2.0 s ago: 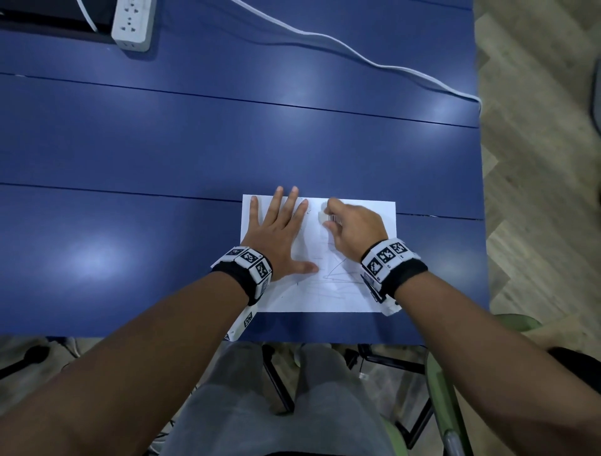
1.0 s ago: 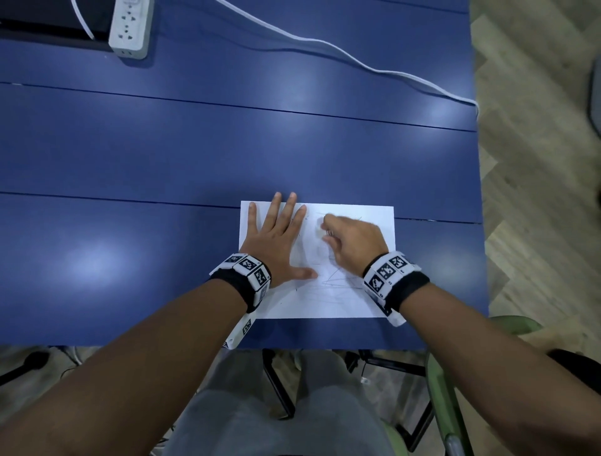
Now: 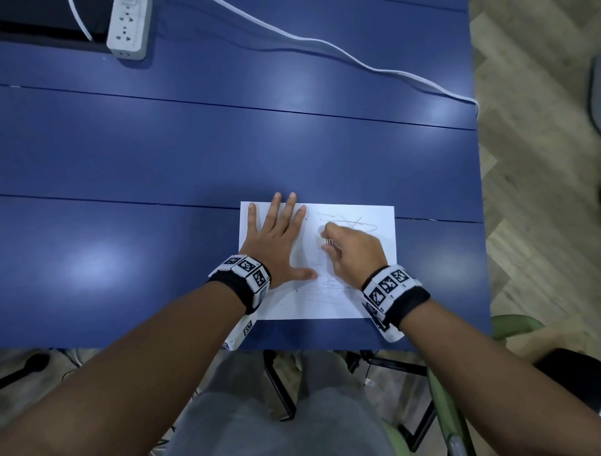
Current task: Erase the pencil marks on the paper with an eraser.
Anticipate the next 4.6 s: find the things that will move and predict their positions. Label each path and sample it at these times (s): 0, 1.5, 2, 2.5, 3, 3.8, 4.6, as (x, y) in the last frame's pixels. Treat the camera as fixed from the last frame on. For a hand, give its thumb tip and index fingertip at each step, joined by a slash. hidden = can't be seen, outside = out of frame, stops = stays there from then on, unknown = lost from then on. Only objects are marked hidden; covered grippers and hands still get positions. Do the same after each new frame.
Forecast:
small white eraser with striped sleeve: (329, 242) (322, 217) (325, 220) (329, 228) (326, 249) (330, 239) (328, 247)
left hand: (319, 271)/(298, 205) (320, 271)/(298, 205) (319, 271)/(298, 204) (319, 272)/(299, 204) (319, 272)/(299, 206) (319, 291)/(303, 222) (320, 291)/(303, 222)
right hand: (326, 245)/(326, 238) (321, 220)/(324, 213) (324, 224)/(326, 217) (328, 234)/(328, 225) (323, 253)/(323, 245) (328, 242)/(328, 235) (327, 250)/(327, 245)

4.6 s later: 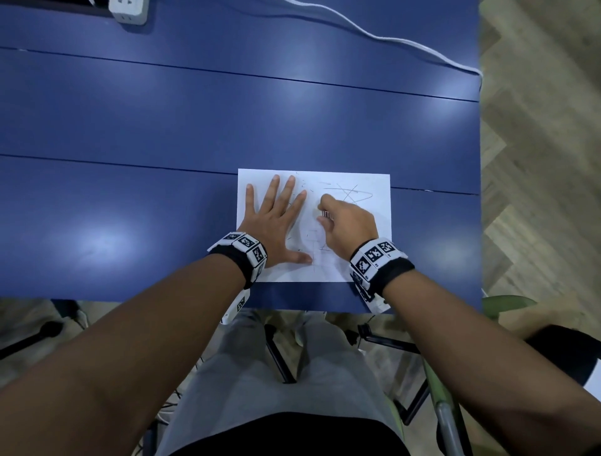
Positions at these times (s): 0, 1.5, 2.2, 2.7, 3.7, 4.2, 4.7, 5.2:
small white eraser with striped sleeve: (323, 213) (318, 244) (319, 240) (320, 242) (316, 244) (313, 258) (316, 247) (317, 247)
left hand: (314, 256)/(299, 189) (315, 256)/(300, 189) (314, 256)/(299, 189) (307, 271)/(301, 208) (308, 273)/(300, 209) (308, 275)/(300, 210) (307, 274)/(301, 209) (301, 281)/(295, 208)
right hand: (322, 216)/(322, 211) (314, 245)/(313, 238) (317, 244)/(316, 235) (318, 246)/(318, 237) (313, 248)/(312, 240) (311, 261)/(310, 253) (313, 251)/(312, 243) (315, 250)/(315, 243)

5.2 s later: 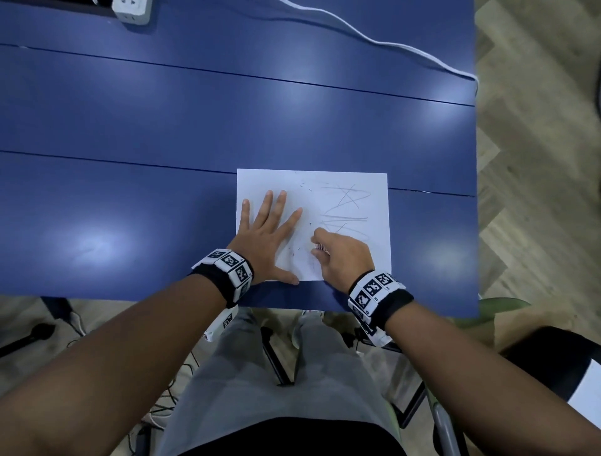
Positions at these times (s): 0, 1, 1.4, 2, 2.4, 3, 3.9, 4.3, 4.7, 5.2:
small white eraser with striped sleeve: (317, 246) (320, 253) (321, 256) (323, 243) (322, 241) (319, 254) (309, 257) (306, 245) (324, 232) (321, 261)
left hand: (301, 279)/(296, 207) (319, 270)/(308, 206) (319, 270)/(307, 205) (318, 269)/(308, 204) (316, 263)/(308, 198) (315, 265)/(308, 210) stops
right hand: (315, 249)/(315, 242) (319, 255)/(318, 248) (320, 259)/(319, 252) (319, 247)/(318, 240) (319, 244)/(319, 236) (317, 257)/(315, 250) (310, 260)/(309, 254) (308, 249)/(305, 241) (320, 237)/(319, 229) (318, 265)/(316, 259)

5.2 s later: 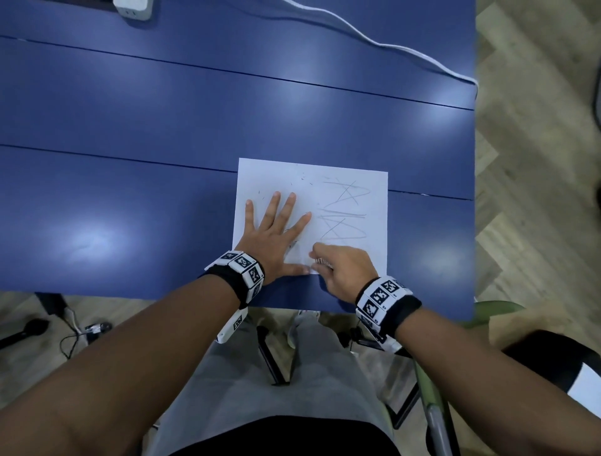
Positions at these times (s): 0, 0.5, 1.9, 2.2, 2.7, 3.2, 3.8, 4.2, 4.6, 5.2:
small white eraser with striped sleeve: (319, 261) (321, 247) (320, 256) (324, 249) (321, 263) (327, 237) (323, 228) (325, 212) (323, 206) (328, 204)
left hand: (312, 267)/(306, 210) (310, 266)/(307, 209) (312, 265)/(306, 209) (312, 265)/(307, 209) (312, 265)/(306, 210) (310, 266)/(307, 208) (319, 239)/(302, 181) stops
right hand: (316, 265)/(314, 259) (319, 252)/(319, 246) (317, 260)/(317, 252) (319, 253)/(319, 246) (319, 264)/(317, 256) (324, 240)/(324, 232) (319, 230)/(322, 224) (321, 212)/(324, 206) (319, 207)/(321, 202) (322, 206)/(325, 200)

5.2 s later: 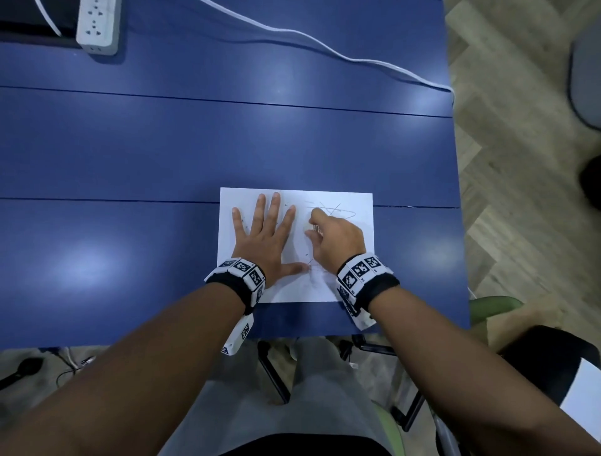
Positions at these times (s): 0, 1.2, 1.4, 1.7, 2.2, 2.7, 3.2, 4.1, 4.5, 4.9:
small white eraser with striped sleeve: (315, 228) (311, 244) (316, 233) (318, 234) (313, 250) (321, 238) (318, 244) (325, 234) stops
left hand: (310, 263)/(289, 205) (310, 264)/(289, 205) (310, 264)/(289, 205) (310, 264)/(288, 205) (309, 264)/(289, 204) (309, 264)/(289, 205) (310, 264)/(289, 204) (309, 260)/(288, 205) (316, 275)/(301, 214) (316, 276)/(301, 213)
right hand: (309, 230)/(312, 224) (306, 246)/(308, 240) (310, 236)/(314, 231) (313, 236)/(316, 229) (309, 251)/(311, 245) (315, 241)/(318, 236) (314, 245)/(317, 239) (320, 237)/(322, 231) stops

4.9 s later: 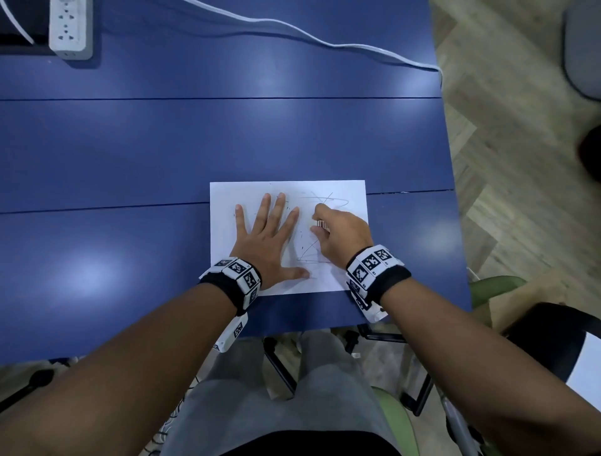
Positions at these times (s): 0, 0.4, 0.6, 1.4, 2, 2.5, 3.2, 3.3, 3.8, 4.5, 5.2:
small white eraser with striped sleeve: (319, 224) (315, 238) (316, 240) (309, 245) (312, 246) (306, 263) (298, 267) (309, 250) (299, 268) (297, 275) (308, 270)
left hand: (311, 269)/(292, 206) (311, 269)/(292, 206) (312, 269)/(292, 205) (310, 268)/(291, 206) (304, 281)/(299, 220) stops
right hand: (314, 226)/(315, 220) (310, 240)/(312, 234) (309, 243)/(312, 236) (305, 249)/(306, 242) (307, 248)/(309, 240) (302, 266)/(304, 258) (296, 270)/(298, 264) (303, 255)/(304, 246) (297, 271)/(301, 266) (296, 278)/(300, 274) (306, 273)/(307, 266)

